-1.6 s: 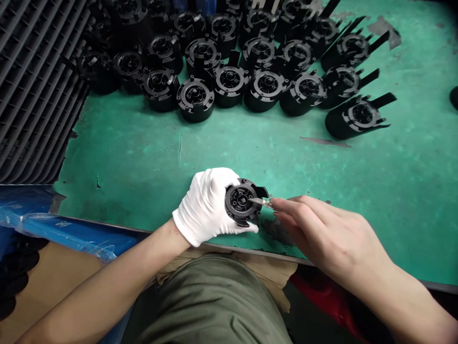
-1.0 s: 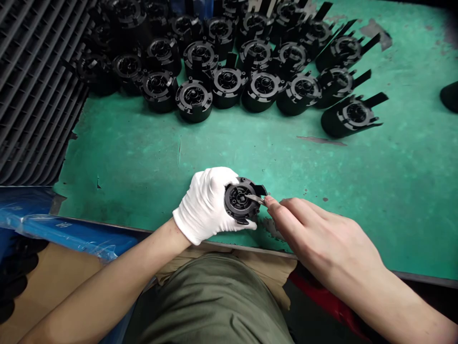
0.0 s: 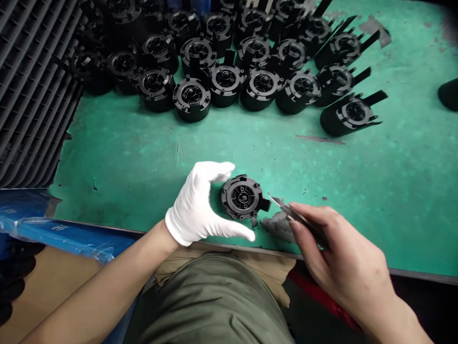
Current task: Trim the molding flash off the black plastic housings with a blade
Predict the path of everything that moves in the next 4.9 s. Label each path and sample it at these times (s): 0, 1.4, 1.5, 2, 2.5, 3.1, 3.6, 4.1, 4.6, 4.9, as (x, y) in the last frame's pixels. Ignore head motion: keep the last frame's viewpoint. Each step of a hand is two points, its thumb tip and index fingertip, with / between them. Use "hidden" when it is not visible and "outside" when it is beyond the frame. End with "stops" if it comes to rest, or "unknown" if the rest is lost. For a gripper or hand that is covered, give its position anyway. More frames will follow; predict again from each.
black plastic housing: (242, 198) (239, 185) (239, 183) (242, 180) (256, 187) stops
metal trimming knife: (297, 217) (313, 198) (309, 195) (302, 181) (298, 170) (286, 188) (284, 186) (286, 187) (282, 187) (282, 187)
left hand: (257, 245)/(234, 173) (229, 186)/(227, 151) (229, 184)/(222, 148) (227, 189)/(245, 148) (244, 205)/(250, 157) (265, 223)/(261, 163) (268, 222)/(263, 163) (267, 222)/(262, 163) (266, 218)/(264, 163) (266, 218)/(263, 163)
right hand: (290, 226)/(287, 209) (307, 206)/(305, 188) (303, 204)/(299, 188) (302, 192)/(297, 177) (295, 181)/(287, 169) (301, 199)/(289, 184) (323, 189)/(292, 181) (311, 188)/(290, 181) (309, 195)/(291, 182) (322, 192)/(289, 182)

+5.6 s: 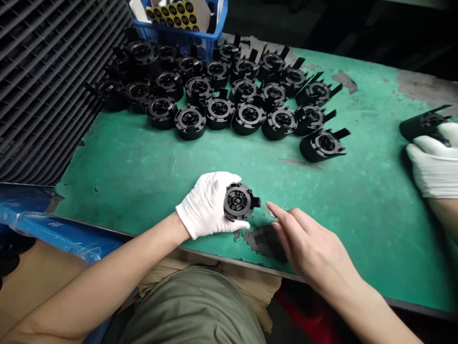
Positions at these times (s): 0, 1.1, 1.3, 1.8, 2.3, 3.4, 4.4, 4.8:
metal trimming knife: (273, 216) (255, 213) (254, 214) (255, 210) (254, 209) (268, 212) (263, 210) (262, 209)
left hand: (252, 231)/(240, 179) (254, 226)/(240, 188) (253, 226)/(240, 189) (252, 226)/(240, 187) (251, 225)/(241, 189) (250, 224)/(244, 182) (253, 216)/(244, 185) (253, 215)/(244, 188)
right hand: (279, 224)/(272, 206) (267, 225)/(260, 211) (268, 224)/(261, 214) (268, 220)/(262, 217) (266, 219)/(262, 216) (274, 223)/(268, 211) (282, 226)/(269, 208) (288, 227)/(270, 207)

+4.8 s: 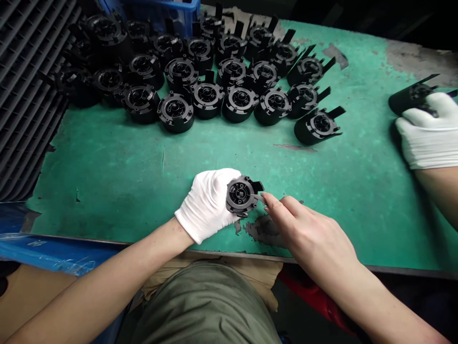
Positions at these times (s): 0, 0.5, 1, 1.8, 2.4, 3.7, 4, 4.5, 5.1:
metal trimming knife: (261, 200) (259, 201) (263, 197) (262, 198) (261, 192) (261, 196) (261, 197) (270, 204) (258, 196)
left hand: (252, 207)/(240, 180) (252, 207)/(241, 178) (253, 215)/(235, 179) (250, 215)/(242, 172) (250, 214)/(244, 174) (249, 220)/(243, 172) (249, 219)/(247, 171) (257, 216)/(232, 174) (255, 219)/(236, 174)
right hand: (288, 215)/(268, 197) (296, 217)/(268, 199) (279, 207)/(268, 198) (282, 205)/(267, 196) (286, 196)/(268, 189) (289, 203)/(268, 193) (286, 199)/(266, 194) (279, 210)/(268, 188) (285, 206)/(266, 194)

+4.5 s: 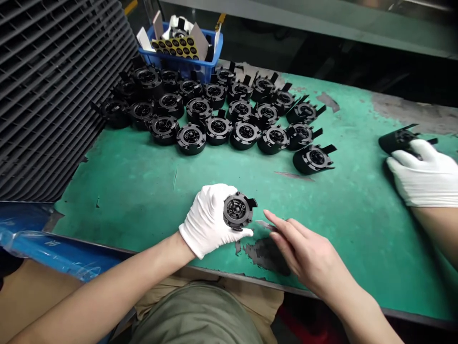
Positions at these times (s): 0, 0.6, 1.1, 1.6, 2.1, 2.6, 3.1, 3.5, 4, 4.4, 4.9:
metal trimming knife: (269, 226) (258, 218) (258, 214) (260, 212) (258, 217) (257, 220) (274, 218) (263, 224) (261, 222) (259, 219) (273, 220)
left hand: (257, 237)/(236, 195) (254, 241)/(239, 195) (253, 243)/(240, 196) (255, 242)/(240, 199) (257, 246)/(239, 196) (257, 245)/(240, 196) (254, 246)/(228, 211) (254, 247)/(242, 192) stops
right hand: (277, 233)/(268, 212) (283, 231)/(266, 217) (285, 218)/(265, 211) (276, 212)/(263, 205) (279, 224)/(265, 213) (285, 227)/(261, 216) (279, 226)/(272, 214) (272, 230)/(265, 217) (278, 224)/(267, 221) (278, 221)/(265, 214) (277, 226)/(271, 212)

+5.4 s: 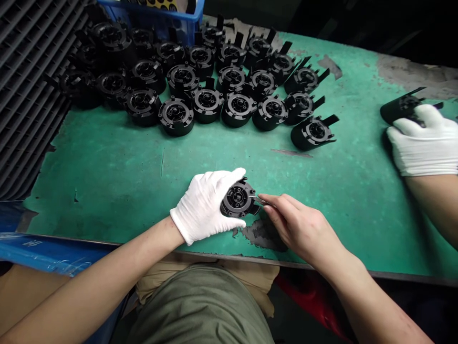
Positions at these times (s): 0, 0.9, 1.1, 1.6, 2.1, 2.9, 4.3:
black plastic housing: (238, 199) (238, 198) (239, 198) (238, 199) (238, 199) (236, 208) (235, 202)
metal trimming knife: (265, 202) (262, 201) (259, 204) (260, 201) (259, 203) (283, 213) (249, 205)
left hand: (243, 224)/(241, 169) (243, 221)/(242, 172) (243, 220)/(241, 172) (243, 219)/(240, 172) (244, 220)/(240, 172) (247, 230)/(239, 191) (246, 217)/(236, 192)
right hand: (268, 209)/(262, 198) (267, 210)/(265, 196) (271, 212)/(266, 201) (268, 210)/(266, 199) (284, 213)/(266, 202) (287, 227)/(279, 200) (268, 221)/(257, 207)

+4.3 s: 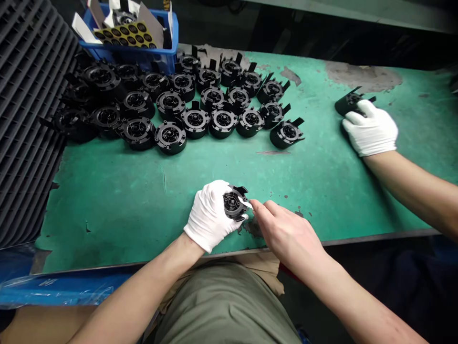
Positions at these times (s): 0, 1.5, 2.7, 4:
left hand: (246, 215)/(235, 195) (238, 223)/(232, 179) (237, 222)/(233, 179) (236, 219)/(231, 178)
right hand: (265, 215)/(254, 205) (262, 199)/(251, 194) (265, 193)/(253, 196) (260, 195)/(253, 194)

